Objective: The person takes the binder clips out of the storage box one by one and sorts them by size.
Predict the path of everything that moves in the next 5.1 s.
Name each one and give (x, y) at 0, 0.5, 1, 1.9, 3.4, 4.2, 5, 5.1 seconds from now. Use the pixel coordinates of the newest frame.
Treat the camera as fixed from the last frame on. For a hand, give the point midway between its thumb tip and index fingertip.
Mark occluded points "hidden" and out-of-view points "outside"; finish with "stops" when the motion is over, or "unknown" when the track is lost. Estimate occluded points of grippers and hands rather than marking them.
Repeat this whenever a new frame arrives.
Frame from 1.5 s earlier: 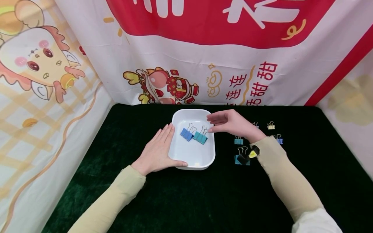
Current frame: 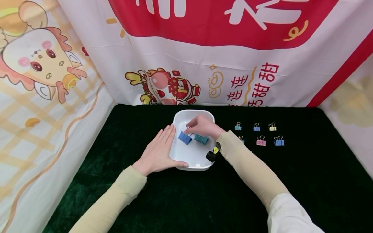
large blue binder clip: (185, 138) (184, 142) (185, 143) (188, 144) (208, 129) (244, 124) (263, 132) (266, 134)
right hand: (183, 130) (184, 134) (183, 135) (184, 134) (208, 124) (246, 119) (268, 127) (271, 129)

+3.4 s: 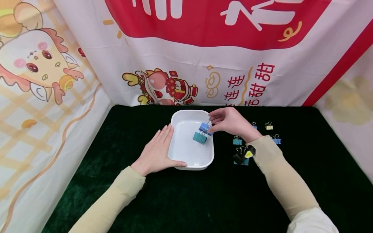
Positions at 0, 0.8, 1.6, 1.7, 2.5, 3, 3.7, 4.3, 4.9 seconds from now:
large blue binder clip: (206, 129) (240, 124) (260, 131) (263, 133) (270, 144) (268, 152) (265, 162) stops
right hand: (205, 124) (242, 119) (264, 126) (267, 128) (273, 136) (268, 143) (262, 150) (261, 146) (262, 132)

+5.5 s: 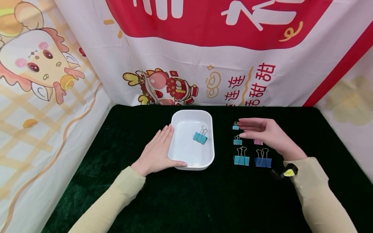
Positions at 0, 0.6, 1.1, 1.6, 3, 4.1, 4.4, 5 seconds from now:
large teal binder clip: (200, 138) (200, 138) (200, 138) (197, 142) (191, 147) (192, 151) stops
right hand: (237, 126) (209, 128) (197, 125) (191, 130) (185, 143) (186, 145) (187, 146) (186, 148)

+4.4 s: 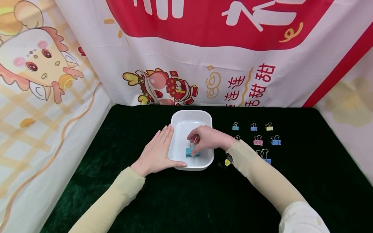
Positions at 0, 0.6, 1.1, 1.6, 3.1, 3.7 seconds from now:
large teal binder clip: (192, 151) (191, 153) (194, 140) (219, 127) (283, 152) (286, 164)
right hand: (187, 146) (186, 149) (191, 136) (216, 120) (283, 140) (282, 149)

